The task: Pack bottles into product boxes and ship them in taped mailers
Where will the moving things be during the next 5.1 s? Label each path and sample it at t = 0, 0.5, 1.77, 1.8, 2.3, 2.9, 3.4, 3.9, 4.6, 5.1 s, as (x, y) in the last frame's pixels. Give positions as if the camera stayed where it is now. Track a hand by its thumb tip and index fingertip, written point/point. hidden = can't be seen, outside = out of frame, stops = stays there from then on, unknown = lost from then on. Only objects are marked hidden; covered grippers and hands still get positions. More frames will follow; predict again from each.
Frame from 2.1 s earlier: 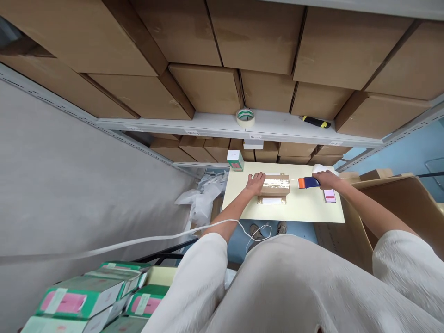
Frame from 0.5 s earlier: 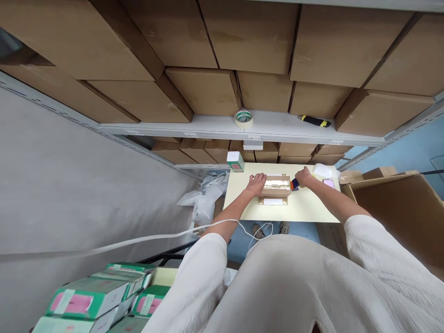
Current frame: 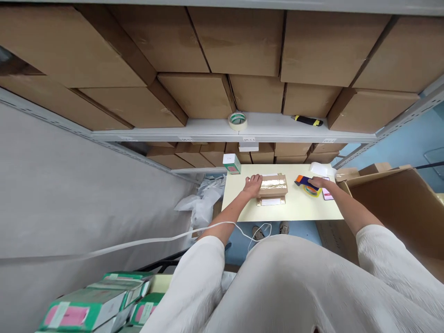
small brown cardboard mailer box: (273, 187) (271, 187) (275, 178) (275, 177) (274, 185) (275, 179) (276, 187) (276, 184) (278, 186) (272, 187)
left hand: (259, 198)/(265, 177) (264, 198)/(265, 176) (259, 182)/(258, 171) (259, 181)/(258, 171) (258, 192)/(258, 187) (265, 185)/(256, 176) (253, 180)/(256, 175) (270, 196)/(270, 176) (268, 199)/(268, 177) (258, 189)/(258, 174)
right hand: (306, 180)/(311, 185) (307, 189)/(310, 188) (289, 179)/(287, 168) (288, 178)/(288, 168) (287, 190)/(290, 189) (286, 180)/(290, 173) (295, 177)/(294, 179) (281, 185)/(276, 185) (283, 195)/(285, 176) (280, 197)/(277, 177)

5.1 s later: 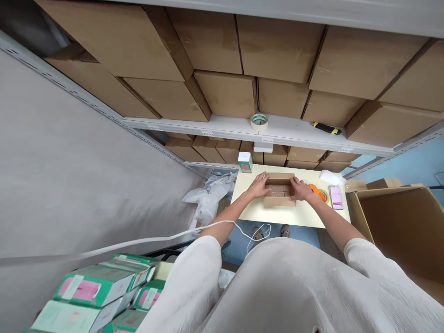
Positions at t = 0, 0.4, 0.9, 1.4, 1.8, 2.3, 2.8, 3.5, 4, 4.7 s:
small brown cardboard mailer box: (280, 190) (281, 189) (282, 190) (282, 188) (281, 179) (279, 173) (279, 164) (279, 164) hidden hidden
left hand: (269, 190)/(270, 174) (252, 167)/(252, 152) (248, 169)/(250, 156) (245, 170)/(251, 159) (253, 176)/(260, 170) (252, 188)/(258, 179) (246, 259)/(242, 242) outside outside outside
right hand: (289, 200)/(288, 180) (289, 200)/(288, 180) (291, 199)/(289, 178) (289, 197)/(289, 178) (287, 188)/(290, 172) (287, 186)/(287, 174) (265, 225)/(255, 217) outside outside outside

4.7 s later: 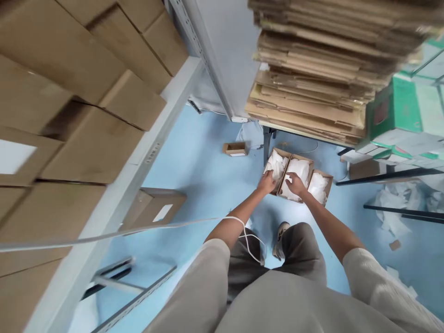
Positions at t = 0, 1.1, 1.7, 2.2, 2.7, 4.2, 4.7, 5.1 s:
left hand: (275, 181)/(274, 170) (274, 170)/(277, 168) (267, 174)/(273, 170) (268, 174)/(273, 170) unknown
right hand: (287, 180)/(283, 172) (283, 174)/(280, 167) (282, 173)/(280, 167) (277, 175)/(273, 169) (279, 177)/(275, 174) outside unknown

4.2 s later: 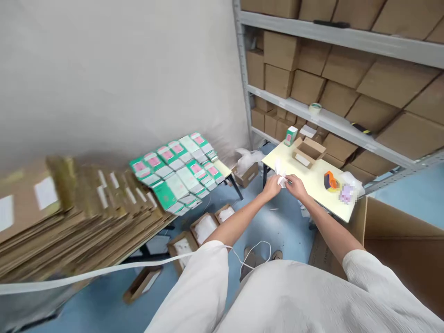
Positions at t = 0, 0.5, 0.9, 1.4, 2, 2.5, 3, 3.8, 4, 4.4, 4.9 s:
green and white product box: (291, 136) (291, 136) (291, 136) (291, 136) (291, 136) (287, 133) (287, 136) (301, 126) (309, 132) (308, 150) (308, 151)
crumpled white packing paper: (280, 174) (307, 124) (318, 114) (316, 122) (309, 118) (299, 113) (299, 112) (299, 112) (299, 112) hidden hidden
left hand: (278, 184)/(283, 180) (299, 152)/(306, 151) (305, 143)/(311, 144) (302, 150)/(305, 152) (303, 142)/(306, 145) (292, 133)/(299, 132) (286, 134)/(292, 130) (296, 121)/(303, 115) (302, 123)/(311, 116) (298, 143)/(306, 140) (298, 145)/(305, 142)
right hand: (286, 183)/(283, 179) (308, 154)/(306, 150) (314, 148)/(312, 145) (313, 151)/(310, 149) (313, 151)/(311, 148) (303, 141)/(299, 139) (297, 139)/(293, 138) unknown

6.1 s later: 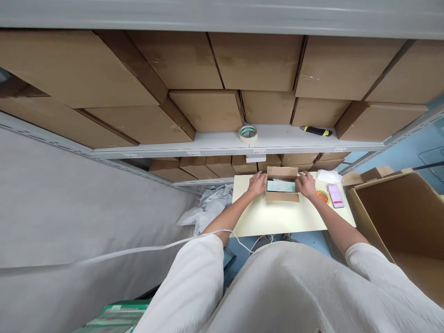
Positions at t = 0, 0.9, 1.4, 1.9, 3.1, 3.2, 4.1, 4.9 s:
orange and blue tape dispenser: (322, 197) (322, 197) (322, 197) (322, 197) (312, 192) (311, 188) (288, 176) (283, 177)
left hand: (264, 184)/(267, 174) (265, 195)/(271, 180) (268, 185)/(269, 174) (278, 190)/(281, 185) (280, 191)/(282, 184) (280, 191)/(282, 184) (270, 191)/(275, 187) (272, 177)/(272, 179)
right hand: (298, 181)/(298, 174) (296, 183)/(297, 172) (296, 178)/(295, 178) (298, 186)/(296, 181) (321, 196)/(319, 194) (320, 191)/(316, 189) (296, 174)/(289, 172) (292, 174)/(287, 174)

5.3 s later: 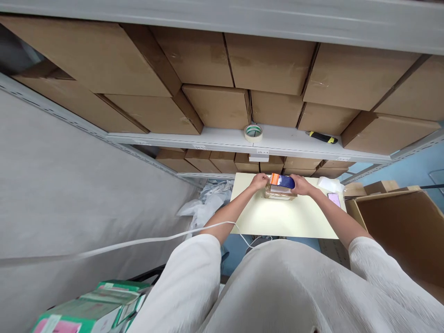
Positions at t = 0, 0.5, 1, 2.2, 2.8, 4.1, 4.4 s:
orange and blue tape dispenser: (282, 181) (289, 181) (288, 181) (288, 180) (293, 184) (305, 186) (305, 186)
left hand: (269, 179)/(267, 181) (259, 181)/(258, 181) (257, 183)/(257, 184) (271, 187)/(270, 175) (276, 196)/(276, 174) stops
right hand: (292, 190)/(288, 182) (299, 189)/(295, 182) (298, 188)/(296, 180) (298, 187)/(296, 180) (305, 189)/(301, 183) (313, 191)/(308, 183) (313, 191)/(308, 184)

